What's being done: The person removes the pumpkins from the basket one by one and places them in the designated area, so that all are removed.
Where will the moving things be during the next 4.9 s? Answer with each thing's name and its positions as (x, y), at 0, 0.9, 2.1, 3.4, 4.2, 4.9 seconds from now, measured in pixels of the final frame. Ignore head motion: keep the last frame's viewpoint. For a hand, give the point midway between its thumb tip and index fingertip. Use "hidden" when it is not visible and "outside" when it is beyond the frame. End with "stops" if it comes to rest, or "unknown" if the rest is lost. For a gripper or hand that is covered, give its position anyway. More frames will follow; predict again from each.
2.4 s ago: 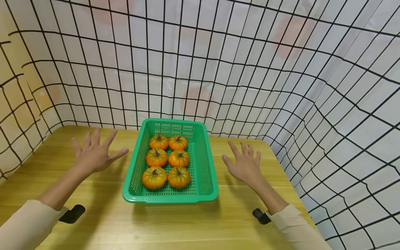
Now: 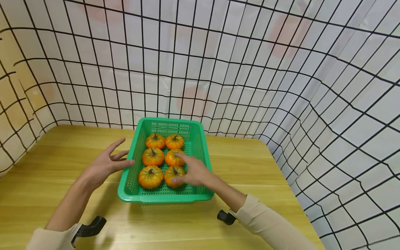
right hand: (176, 166) (174, 171) (173, 173) (174, 175) (174, 172) (174, 167)

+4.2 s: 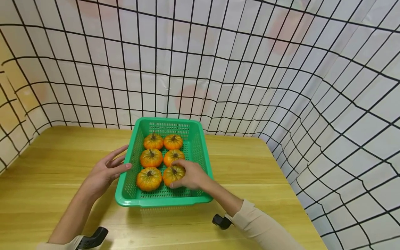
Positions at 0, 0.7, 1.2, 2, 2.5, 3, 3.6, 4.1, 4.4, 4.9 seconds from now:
small orange pumpkin: (174, 176) (175, 171) (176, 165) (182, 156) (192, 149) (204, 143) (216, 137) (220, 139) (220, 141) (218, 145)
right hand: (173, 174) (174, 168) (177, 163) (184, 153) (193, 148) (206, 140) (219, 135) (223, 136) (222, 139) (220, 143)

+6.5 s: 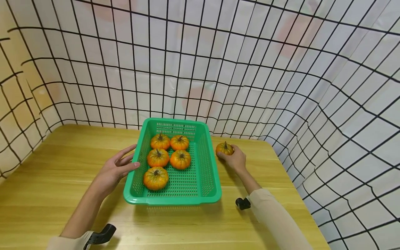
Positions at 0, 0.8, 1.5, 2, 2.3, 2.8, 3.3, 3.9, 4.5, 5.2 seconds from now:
right hand: (228, 149) (228, 149) (230, 139) (214, 132) (204, 134) (192, 137) (178, 144) (164, 153) (157, 165) (157, 171)

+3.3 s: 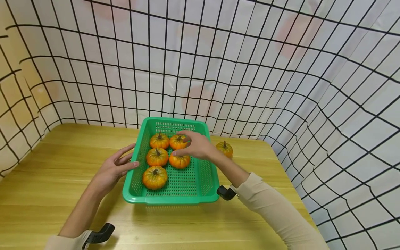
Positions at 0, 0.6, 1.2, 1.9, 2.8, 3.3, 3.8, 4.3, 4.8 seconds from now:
right hand: (177, 144) (163, 152) (156, 164) (156, 171) (155, 175) (155, 176) (155, 176) (156, 176) (156, 171)

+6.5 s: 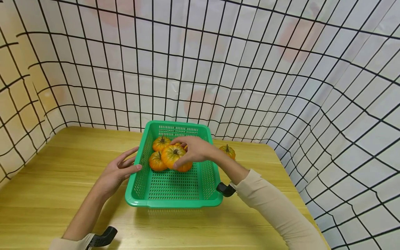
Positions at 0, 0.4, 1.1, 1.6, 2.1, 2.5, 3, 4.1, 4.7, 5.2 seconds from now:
small orange pumpkin: (174, 157) (184, 152) (202, 148) (216, 142) (230, 141) (239, 142) (246, 146) (247, 157) stops
right hand: (174, 155) (184, 150) (203, 146) (219, 140) (233, 139) (242, 139) (249, 143) (251, 155) stops

